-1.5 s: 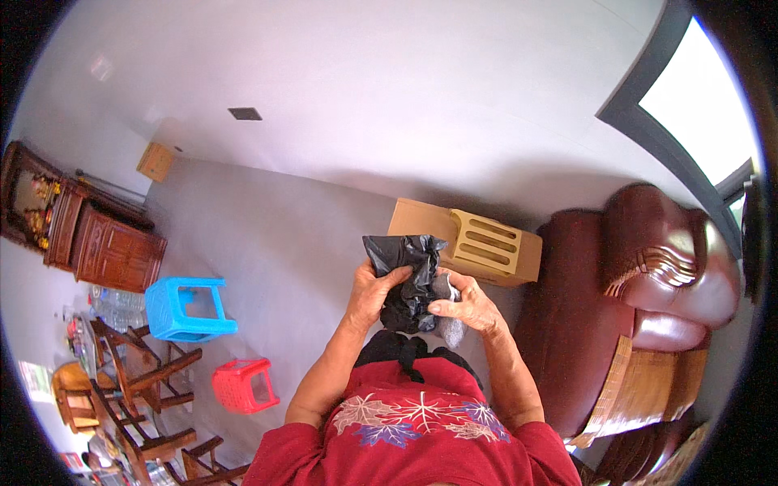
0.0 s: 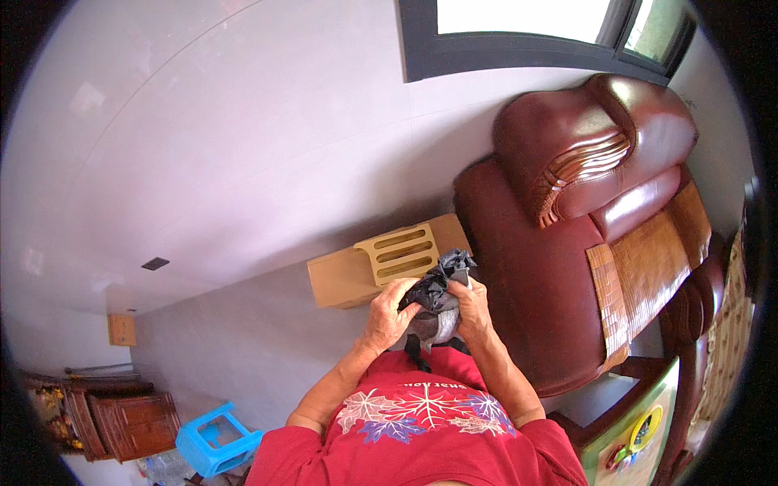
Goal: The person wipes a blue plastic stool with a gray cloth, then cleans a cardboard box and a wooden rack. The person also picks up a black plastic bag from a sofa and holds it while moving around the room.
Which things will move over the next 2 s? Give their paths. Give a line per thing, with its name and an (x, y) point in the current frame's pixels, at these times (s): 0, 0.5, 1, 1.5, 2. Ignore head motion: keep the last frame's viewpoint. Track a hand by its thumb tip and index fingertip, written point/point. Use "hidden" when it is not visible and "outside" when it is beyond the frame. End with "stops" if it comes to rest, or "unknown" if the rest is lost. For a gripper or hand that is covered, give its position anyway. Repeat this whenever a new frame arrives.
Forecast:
black plastic bag: (439, 279) (475, 277) (482, 258) (418, 261) (404, 265)
gray cloth: (436, 323) (474, 318) (474, 301) (463, 293) (471, 324)
left hand: (418, 306)/(415, 277) (459, 297)/(466, 276) (472, 278)/(468, 266) (405, 255)/(406, 255) (397, 269)/(398, 263)
right hand: (445, 283)/(443, 278) (476, 285)/(474, 279) (483, 273)/(483, 266) (479, 267)/(474, 267) (492, 305)/(489, 305)

